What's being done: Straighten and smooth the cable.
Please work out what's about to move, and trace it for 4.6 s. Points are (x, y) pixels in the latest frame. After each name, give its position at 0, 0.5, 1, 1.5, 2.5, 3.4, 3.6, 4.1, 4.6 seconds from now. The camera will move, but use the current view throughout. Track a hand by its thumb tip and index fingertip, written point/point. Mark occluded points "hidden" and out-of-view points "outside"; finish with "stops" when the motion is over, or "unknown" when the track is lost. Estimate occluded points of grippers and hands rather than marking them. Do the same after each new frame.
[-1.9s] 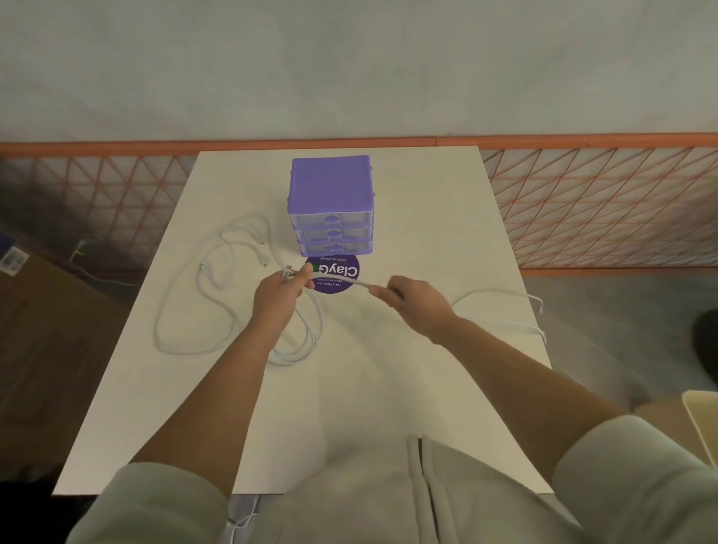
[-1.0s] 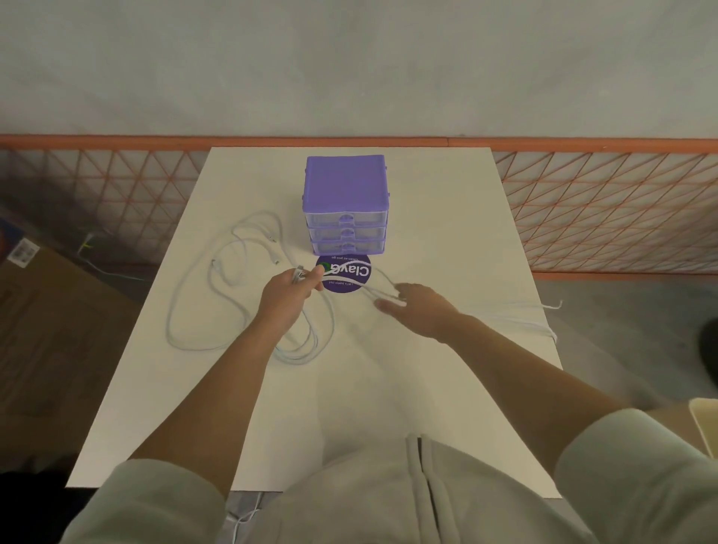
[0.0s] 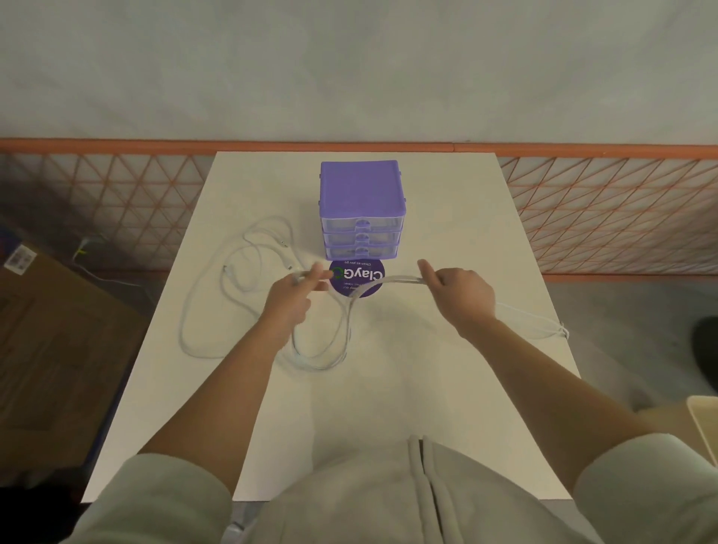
bundle of white cables: (387, 280) (379, 313) (377, 321) (328, 314) (333, 367) (307, 360) (281, 355) (257, 333) (244, 305)
white cable: (294, 247) (294, 247) (294, 247) (294, 247) (294, 247) (303, 246) (303, 261) (306, 265) (306, 268)
left hand: (317, 260)/(327, 277) (171, 284)/(194, 304) (175, 294)/(190, 293) (173, 292)/(182, 289) (161, 317)/(176, 302) (179, 286)/(191, 285) (161, 272)/(205, 275) (200, 261)/(211, 272) (187, 253)/(202, 268)
right hand: (424, 263)/(442, 300) (465, 299)/(485, 332) (431, 317)/(436, 324) (332, 313)/(353, 334) (347, 359)/(333, 346) (276, 304)/(267, 312) (246, 305)/(233, 312) (241, 300)/(244, 310) (250, 304)/(272, 323)

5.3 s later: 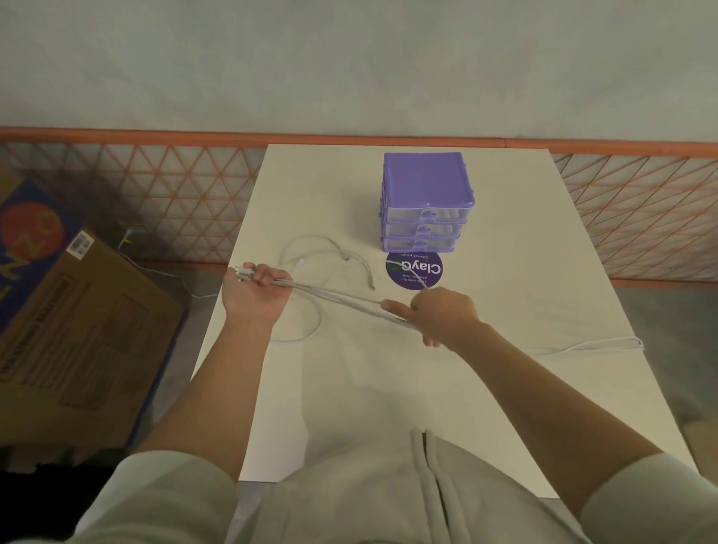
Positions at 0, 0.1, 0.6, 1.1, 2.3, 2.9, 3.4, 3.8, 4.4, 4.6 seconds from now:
bundle of white cables: (387, 316) (388, 320) (400, 321) (417, 322) (472, 322) (489, 321) (495, 323) (497, 321) (461, 310) (450, 303)
white cable: (387, 269) (388, 303) (405, 294) (436, 296) (472, 278) (504, 241) (499, 213) (486, 287) (540, 290) (586, 267)
left hand: (246, 266)/(248, 271) (238, 264)/(241, 272) (225, 275)/(232, 277) (288, 243)/(286, 249) (440, 312)/(425, 322) (424, 306)/(410, 318) (422, 308)/(412, 318) (424, 307)/(413, 316) (442, 302)/(432, 309) (441, 298)/(432, 306)
right hand: (384, 305)/(427, 332) (403, 309)/(445, 337) (424, 314)/(454, 328) (455, 305)/(457, 329) (492, 303)/(474, 306) (548, 246)/(535, 227) (554, 209)/(540, 219) (518, 278)/(513, 282) (475, 306)/(452, 272) (459, 299)/(461, 314)

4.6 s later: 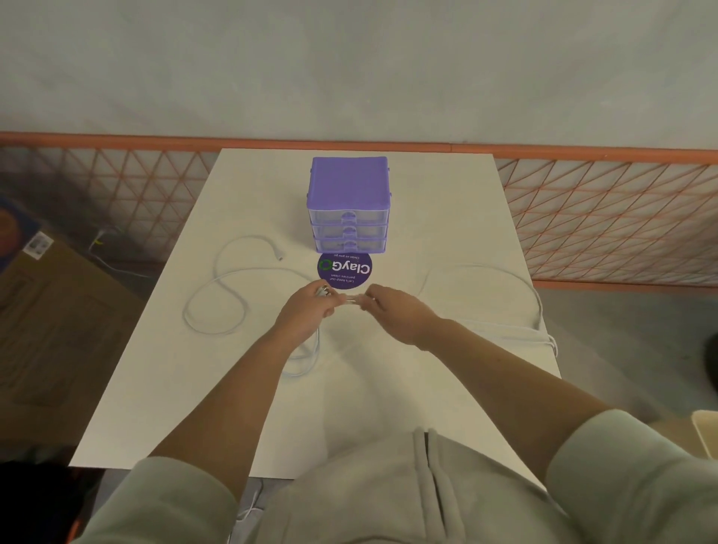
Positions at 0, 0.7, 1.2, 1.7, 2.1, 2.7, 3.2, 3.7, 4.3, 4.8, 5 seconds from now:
bundle of white cables: (353, 299) (398, 313) (395, 319) (342, 292) (349, 297) (323, 318) (332, 306) (337, 322) (303, 327) (296, 327) (293, 329)
white cable: (224, 332) (224, 332) (224, 332) (224, 332) (224, 332) (224, 332) (224, 332) (224, 332) (224, 332) (228, 297) (215, 254)
left hand: (345, 295)/(334, 302) (325, 298)/(316, 308) (325, 295)/(313, 306) (328, 285)/(322, 296) (193, 237)/(205, 269) (165, 253)/(169, 267) (158, 263)/(161, 272) (166, 284)/(171, 297) (160, 269)/(168, 285) (161, 259)/(177, 272) (151, 250)/(184, 267)
right hand: (359, 295)/(368, 310) (459, 319)/(494, 337) (425, 308)/(435, 337) (350, 295)/(354, 306) (400, 298)/(409, 313) (324, 328)/(339, 326) (377, 293)/(396, 329) (410, 310)/(417, 333) (335, 322)/(308, 308) (309, 303)/(318, 303) (264, 265)/(274, 272)

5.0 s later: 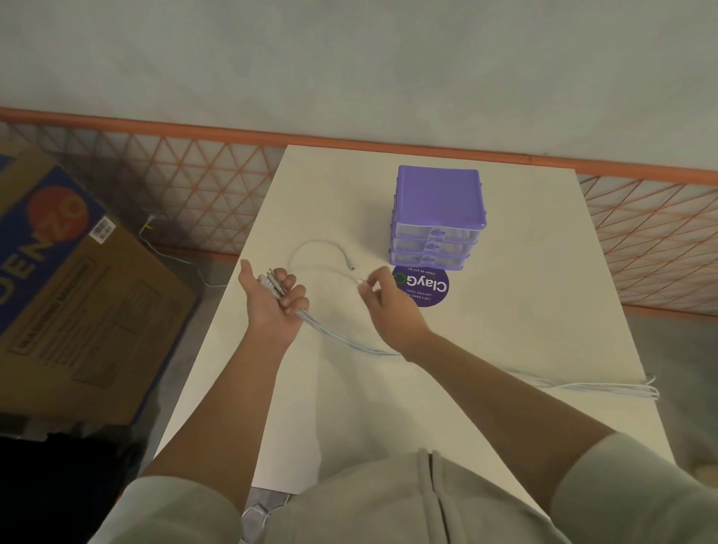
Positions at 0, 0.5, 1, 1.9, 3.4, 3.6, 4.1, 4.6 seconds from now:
bundle of white cables: (387, 353) (367, 361) (366, 340) (405, 317) (457, 320) (472, 318) (482, 326) (503, 345)
white cable: (314, 269) (322, 243) (327, 289) (375, 303) (371, 280) (377, 289) (390, 295) (496, 314)
left hand: (248, 258)/(282, 280) (294, 246)/(318, 272) (279, 241)/(295, 268) (239, 267)/(248, 280) (443, 302)/(440, 297) (470, 322)/(463, 304) (478, 310)/(470, 341) (468, 314)/(455, 335)
right hand: (362, 284)/(370, 291) (317, 288)/(312, 284) (337, 291)/(358, 307) (438, 299)/(473, 327) (485, 303)/(494, 335) (483, 302)/(493, 333) (487, 309)/(484, 338) (539, 350)/(527, 353)

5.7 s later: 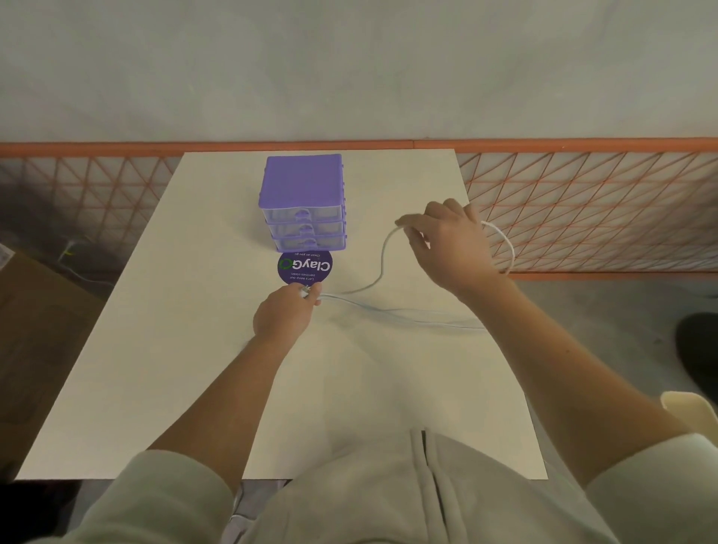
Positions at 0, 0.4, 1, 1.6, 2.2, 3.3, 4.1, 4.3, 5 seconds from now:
bundle of white cables: (393, 317) (382, 313) (347, 291) (381, 298) (356, 300) (340, 311) (300, 270) (333, 275) (357, 284)
white cable: (393, 232) (404, 307) (510, 294) hidden hidden hidden hidden hidden hidden
left hand: (314, 280)/(313, 300) (319, 279)/(314, 298) (327, 270)/(323, 293) (295, 269)/(296, 292) (244, 269)/(241, 292) (257, 267)/(254, 289) (267, 247)/(261, 269) (260, 247)/(254, 269) (291, 257)/(283, 277)
right hand: (414, 222)/(402, 219) (433, 301)/(416, 293) (357, 298)/(373, 309) (459, 284)/(476, 317) (451, 313)/(473, 327) (365, 328)/(363, 297) (311, 272)/(343, 293) (374, 263)/(399, 297) (441, 274)/(449, 301)

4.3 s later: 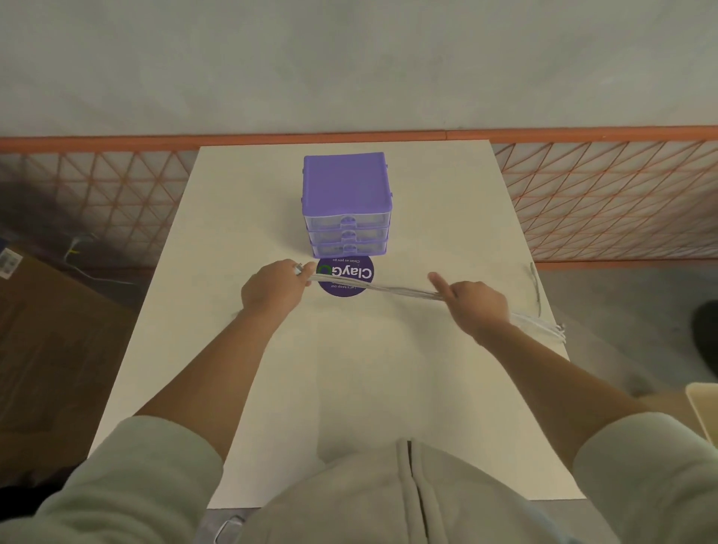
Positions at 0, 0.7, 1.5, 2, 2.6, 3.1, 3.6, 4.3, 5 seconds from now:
bundle of white cables: (387, 289) (410, 296) (338, 282) (334, 295) (328, 301) (340, 313) (335, 318) (294, 319) (340, 309)
left hand: (308, 260)/(300, 283) (342, 270)/(332, 291) (330, 265)/(321, 288) (154, 243)/(172, 272) (133, 287)/(138, 299) (156, 297)/(159, 308) (144, 293)/(147, 305) (131, 287)/(131, 302) (166, 298)/(164, 309)
right hand: (434, 277)/(457, 311) (497, 284)/(504, 312) (346, 285)/(351, 294) (415, 263)/(433, 292) (436, 276)/(465, 312) (470, 282)/(490, 300) (477, 296)/(491, 320) (291, 321)/(319, 332) (469, 285)/(494, 312)

